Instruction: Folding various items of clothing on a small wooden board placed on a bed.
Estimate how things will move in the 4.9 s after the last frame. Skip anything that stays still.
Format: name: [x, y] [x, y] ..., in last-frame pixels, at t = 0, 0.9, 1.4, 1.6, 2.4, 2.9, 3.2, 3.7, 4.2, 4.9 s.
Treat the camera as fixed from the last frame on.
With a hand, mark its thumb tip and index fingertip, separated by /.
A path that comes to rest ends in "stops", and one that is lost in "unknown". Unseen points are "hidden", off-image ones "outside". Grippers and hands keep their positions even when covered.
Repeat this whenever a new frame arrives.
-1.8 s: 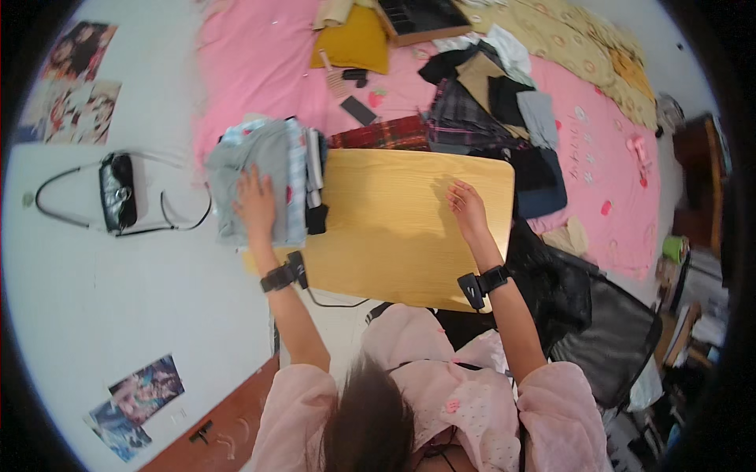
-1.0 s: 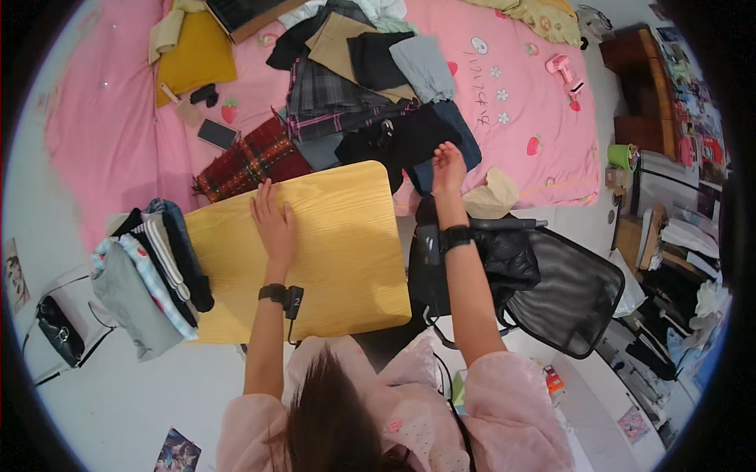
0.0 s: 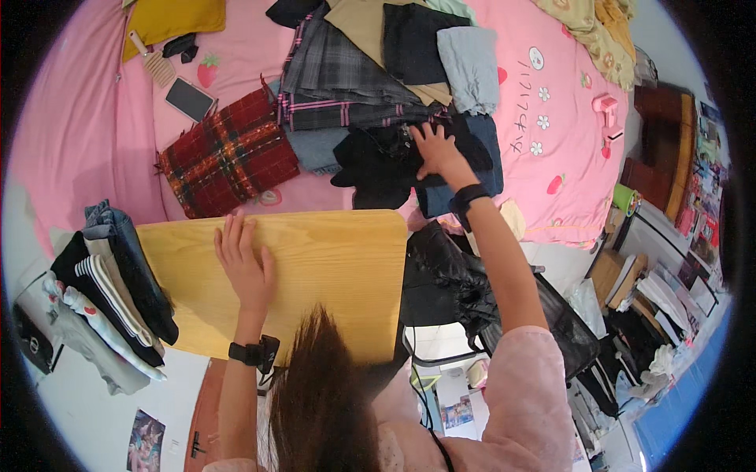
black T-shirt with white CHINA print: [415, 44] [415, 44] [415, 44] [418, 41] [429, 51] outside [267, 385] [278, 268] [271, 315] [346, 449]
crumpled black garment: [404, 158] outside outside stops
left hand: [260, 247]/[250, 220] [268, 246]/[258, 219] [263, 249]/[253, 223] [268, 247]/[258, 221] [271, 240]/[256, 213] [249, 260]/[211, 226] [163, 328]/[164, 294] [242, 284]/[202, 255] [266, 290]/[237, 257] [134, 373]/[123, 366]
right hand: [418, 175]/[414, 131] [524, 77]/[526, 59] [406, 78]/[417, 72] [407, 82]/[421, 70] [519, 53]/[514, 40] unknown

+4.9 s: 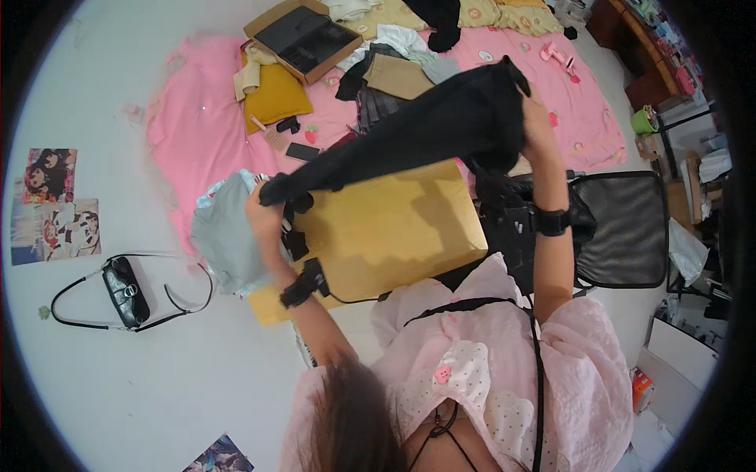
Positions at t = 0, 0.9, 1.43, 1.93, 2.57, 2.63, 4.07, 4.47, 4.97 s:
black T-shirt with white CHINA print: [413, 130] [372, 188] [365, 183] [366, 181] [376, 187] [379, 184] [382, 195] stops
left hand: [283, 193]/[278, 186] [279, 162]/[276, 160] [287, 168]/[278, 166] [301, 179]/[287, 170] [428, 226]/[425, 217] [422, 225]/[420, 218] [327, 217]/[322, 211] [337, 255]/[333, 242] [351, 231]/[344, 221]
right hand: [507, 80]/[498, 69] [434, 94]/[429, 84] [407, 86]/[404, 78] [405, 120]/[399, 91] [441, 178]/[444, 149] [436, 179]/[434, 151] [425, 250]/[414, 245] [475, 202]/[468, 199] [447, 244]/[426, 232]

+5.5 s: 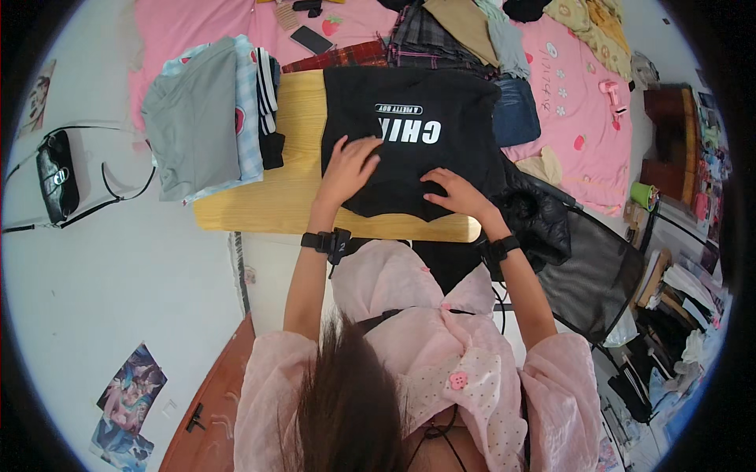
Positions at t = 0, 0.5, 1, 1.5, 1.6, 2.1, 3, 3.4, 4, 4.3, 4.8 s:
black T-shirt with white CHINA print: [412, 139] [412, 137] [404, 135] [411, 139] [412, 140] [413, 142] [390, 140] [394, 141] [393, 138] stops
left hand: [371, 161]/[372, 139] [354, 186]/[352, 171] [332, 197]/[323, 184] [327, 201]/[323, 178] [326, 203]/[325, 178] [336, 164]/[335, 150] [431, 183]/[437, 169] [430, 161]/[428, 159] [443, 176]/[446, 171] [464, 195]/[481, 183] [455, 196]/[456, 177]
right hand: [428, 196]/[423, 173] [369, 112]/[370, 87] [374, 122]/[372, 92] [392, 150]/[379, 110] [399, 149]/[391, 114] [480, 144]/[502, 130] [454, 144]/[458, 135] [460, 151]/[450, 138] [474, 140]/[475, 133] [470, 145]/[464, 133] [481, 136]/[480, 126]

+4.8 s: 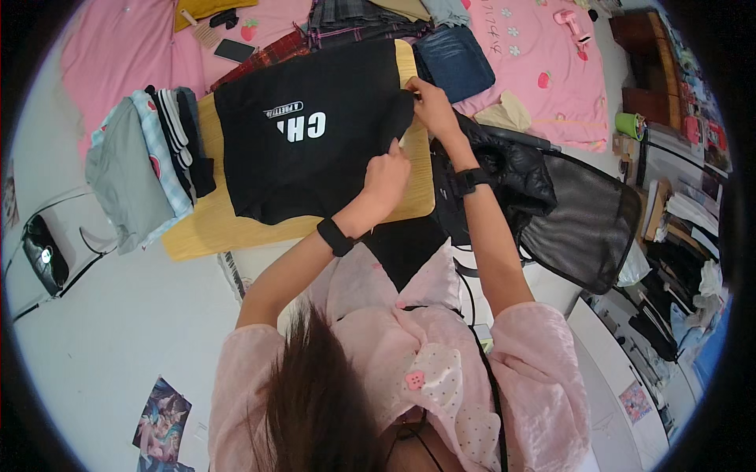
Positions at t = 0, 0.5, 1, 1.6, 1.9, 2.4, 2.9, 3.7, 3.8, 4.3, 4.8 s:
black T-shirt with white CHINA print: [311, 127] [321, 129] [317, 129] [308, 129] [309, 134] [308, 132] [303, 131] [307, 131] [300, 138] [316, 167] [322, 185]
left hand: [397, 170]/[394, 150] [418, 172]/[421, 167] [401, 170]/[400, 166] [384, 154]/[372, 144] [335, 150]/[325, 154] [341, 151]/[326, 138] [323, 159]/[311, 133] [259, 185]/[248, 170] [253, 191]/[253, 181] [269, 236]/[275, 236] [284, 304]/[289, 304]
right hand: [412, 98]/[408, 88] [437, 98]/[424, 84] [440, 100]/[418, 92] [386, 74]/[379, 74] [367, 91]/[358, 79] [363, 72]/[368, 71] [376, 74]/[374, 64] [380, 157]/[385, 131] [388, 159]/[388, 138] [414, 209]/[409, 207] [428, 279]/[427, 280]

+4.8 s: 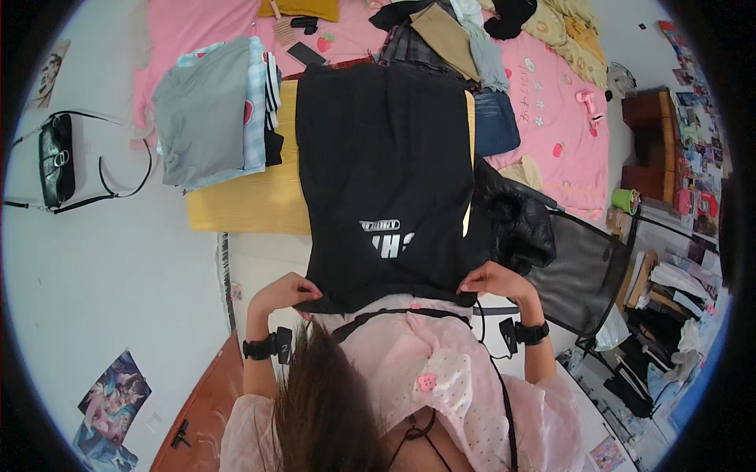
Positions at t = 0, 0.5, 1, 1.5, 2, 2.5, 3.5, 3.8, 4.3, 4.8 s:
black T-shirt with white CHINA print: [387, 189] [385, 145] [387, 143] [386, 147] [384, 143] [386, 141] [383, 137] [382, 134] [378, 139] [390, 157]
left hand: [316, 295]/[318, 297] [294, 128]/[313, 139] [319, 106]/[305, 101] [304, 96]/[306, 86] [283, 95]/[275, 93] [302, 84]/[294, 78] [309, 146]/[291, 137] [313, 173]/[303, 174] [299, 182]/[293, 175] [292, 148]/[291, 142]
right hand: [463, 287]/[459, 290] [481, 118]/[468, 119] [452, 99]/[452, 94] [457, 99]/[460, 90] [474, 97]/[475, 100] [460, 93]/[465, 95] [458, 130]/[466, 120] [456, 169]/[471, 165] [460, 191]/[459, 187] [500, 149]/[494, 145]

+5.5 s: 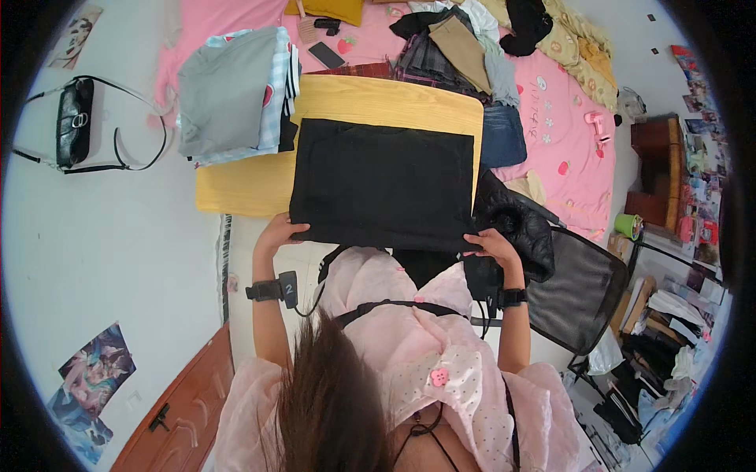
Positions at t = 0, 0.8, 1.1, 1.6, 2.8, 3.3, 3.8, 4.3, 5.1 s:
black T-shirt with white CHINA print: [384, 184] [390, 157] [395, 159] [397, 154] [400, 149] [401, 140] [363, 141] [355, 140] [357, 145]
left hand: [308, 223]/[304, 215] [318, 157]/[299, 139] [322, 149]/[305, 146] [312, 136]/[306, 141] [348, 133]/[376, 113] [347, 133]/[377, 113] [341, 169]/[357, 153] [345, 155]/[363, 145] [351, 131]/[345, 111]
right hand: [467, 233]/[468, 242] [470, 158]/[483, 152] [463, 172]/[480, 163] [470, 168]/[483, 175] [477, 166]/[480, 167] [433, 117]/[439, 115] [326, 140]/[339, 150] [362, 142]/[359, 124] [362, 153]/[361, 128]

